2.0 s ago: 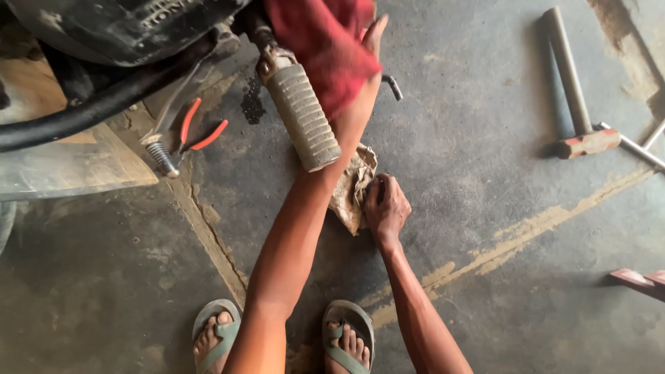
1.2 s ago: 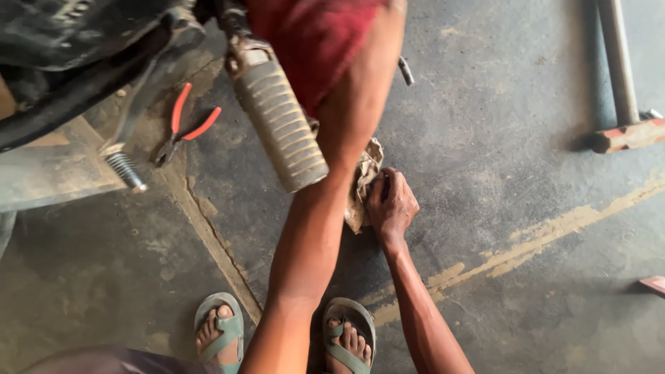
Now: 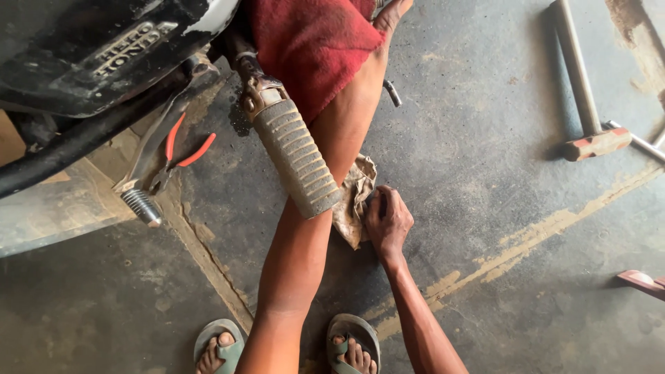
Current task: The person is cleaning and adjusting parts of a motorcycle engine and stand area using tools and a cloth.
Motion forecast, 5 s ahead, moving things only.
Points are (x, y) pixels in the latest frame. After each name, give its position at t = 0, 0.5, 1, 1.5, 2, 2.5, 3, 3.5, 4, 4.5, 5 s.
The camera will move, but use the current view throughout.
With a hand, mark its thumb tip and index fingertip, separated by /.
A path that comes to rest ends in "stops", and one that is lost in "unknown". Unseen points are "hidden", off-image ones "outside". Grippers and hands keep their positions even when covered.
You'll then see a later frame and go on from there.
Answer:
red cloth: (312, 50) (332, 74) (303, 202) (237, 128) (256, 76) (274, 79) (234, 107) (229, 109) (243, 114) (210, 95) (259, 151)
left hand: (362, 95)/(353, 101) (386, 139)/(385, 139) (353, 183)/(360, 181) (248, 121)/(242, 68) (226, 81)/(267, 19) (236, 101)/(238, 59) (274, 108)/(246, 77) (279, 85)/(258, 78) (279, 88)/(277, 85) (242, 87)/(237, 65) (289, 180)/(289, 178)
right hand: (377, 191)/(380, 187) (377, 188)/(380, 185) (376, 192)/(378, 193) (376, 189)/(379, 186) (378, 191)/(383, 188) (382, 191)/(385, 190) (383, 196)/(386, 193) (376, 193)/(380, 185) (364, 198)/(379, 197) (376, 203)/(384, 194) (372, 196)/(380, 192)

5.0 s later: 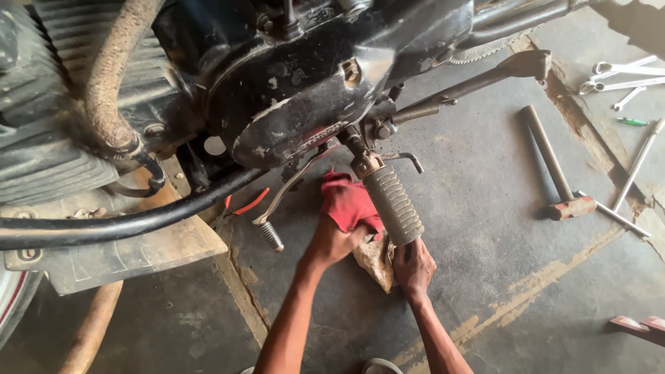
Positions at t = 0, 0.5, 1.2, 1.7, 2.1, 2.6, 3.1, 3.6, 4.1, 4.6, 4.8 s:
red cloth: (348, 202) (395, 222) (446, 238) (411, 191) (348, 142) (384, 140) (336, 160) (337, 168) (418, 96) (419, 99) (411, 92)
left hand: (369, 223)/(374, 221) (417, 239)/(409, 227) (470, 279)/(470, 268) (382, 352)/(379, 310) (356, 365)/(383, 319) (348, 366)/(370, 322) (345, 367)/(371, 322) (346, 362)/(377, 323) outside/(380, 329) (356, 371)/(384, 329) outside/(390, 331)
right hand: (401, 242)/(407, 238) (436, 272)/(453, 249) (481, 254)/(471, 254) (411, 143)/(419, 122) (350, 129)/(342, 115) (407, 130)/(394, 125) (344, 129)/(354, 113) (364, 124)/(375, 120) (466, 59)/(447, 53) (417, 59)/(375, 68) (438, 60)/(377, 88)

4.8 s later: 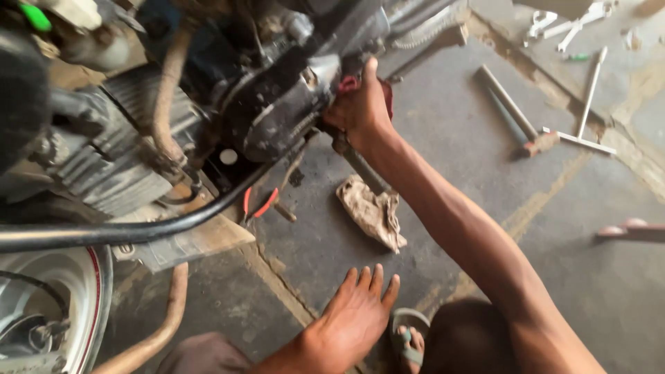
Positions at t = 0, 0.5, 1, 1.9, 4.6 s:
red cloth: (364, 91) (332, 119) (368, 112) (407, 160) (364, 95)
left hand: (375, 315)/(393, 274) (387, 321)/(390, 273) (374, 314)/(391, 270) (413, 216)/(406, 199) unknown
right hand: (375, 63)/(338, 95) (349, 73)/(324, 100) (386, 113)/(376, 96) (428, 144)/(421, 138) (356, 112)/(356, 105)

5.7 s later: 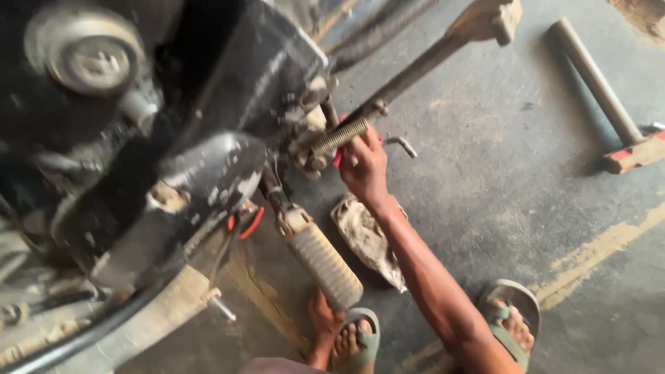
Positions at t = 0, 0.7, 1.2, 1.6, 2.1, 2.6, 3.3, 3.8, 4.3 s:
red cloth: (343, 143) (338, 120) (348, 154) (348, 158) (355, 148) (365, 158) (393, 204) stops
left hand: (342, 301)/(331, 284) (343, 294)/(331, 281) (337, 290)/(329, 282) (334, 291)/(331, 286) (332, 295)/(329, 290) (330, 295)/(326, 290) (329, 291)/(326, 286) (340, 286)/(332, 278) (356, 289)/(347, 279)
right hand: (342, 146)/(338, 139) (326, 132)/(336, 104) (344, 166)/(343, 157) (334, 152)/(341, 121) (335, 151)/(324, 130) (366, 163)/(363, 150) (442, 162)/(437, 158) outside (602, 60)/(595, 41)

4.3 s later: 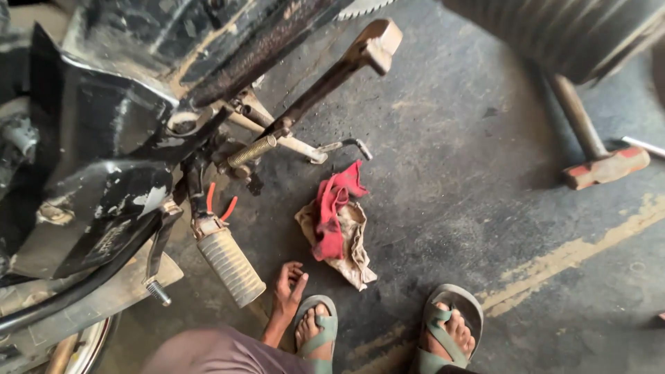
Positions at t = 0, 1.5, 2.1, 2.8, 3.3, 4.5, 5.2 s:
small green-handled screwdriver: hidden hidden hidden (285, 125) (247, 102) (192, 144) (212, 131)
left hand: (305, 275)/(300, 265) (346, 249)/(344, 230) (347, 248)/(345, 229) (346, 247)/(346, 226) (346, 246)/(345, 225) (342, 251)/(342, 231) (341, 252)/(340, 232)
right hand: (570, 73)/(562, 50) (276, 156)/(281, 154) (279, 150)/(283, 150) (289, 142)/(290, 125) (243, 111)/(238, 95) (198, 158)/(184, 146) (215, 144)/(218, 149)

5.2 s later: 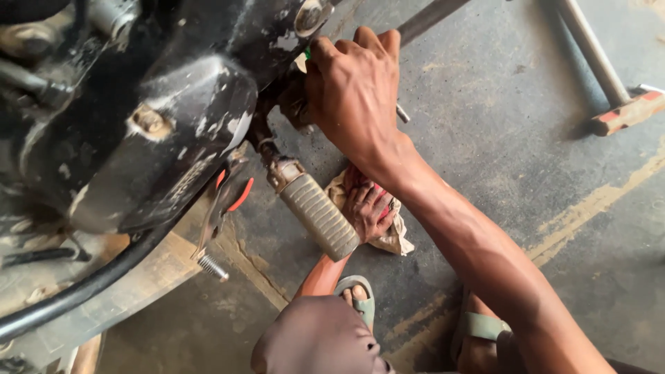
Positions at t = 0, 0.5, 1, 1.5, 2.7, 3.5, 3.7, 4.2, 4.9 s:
small green-handled screwdriver: (309, 53) (319, 63) (372, 122) hidden (299, 77) (325, 74) (337, 68) (338, 36) (374, 25)
right hand: (320, 63)/(325, 67) (332, 69)/(333, 69) (382, 129)/(378, 119) (306, 95)/(301, 76) (312, 100)/(303, 77) (338, 92)/(335, 74) (359, 81)/(360, 71) (352, 35)/(344, 24) (378, 38)/(375, 28)

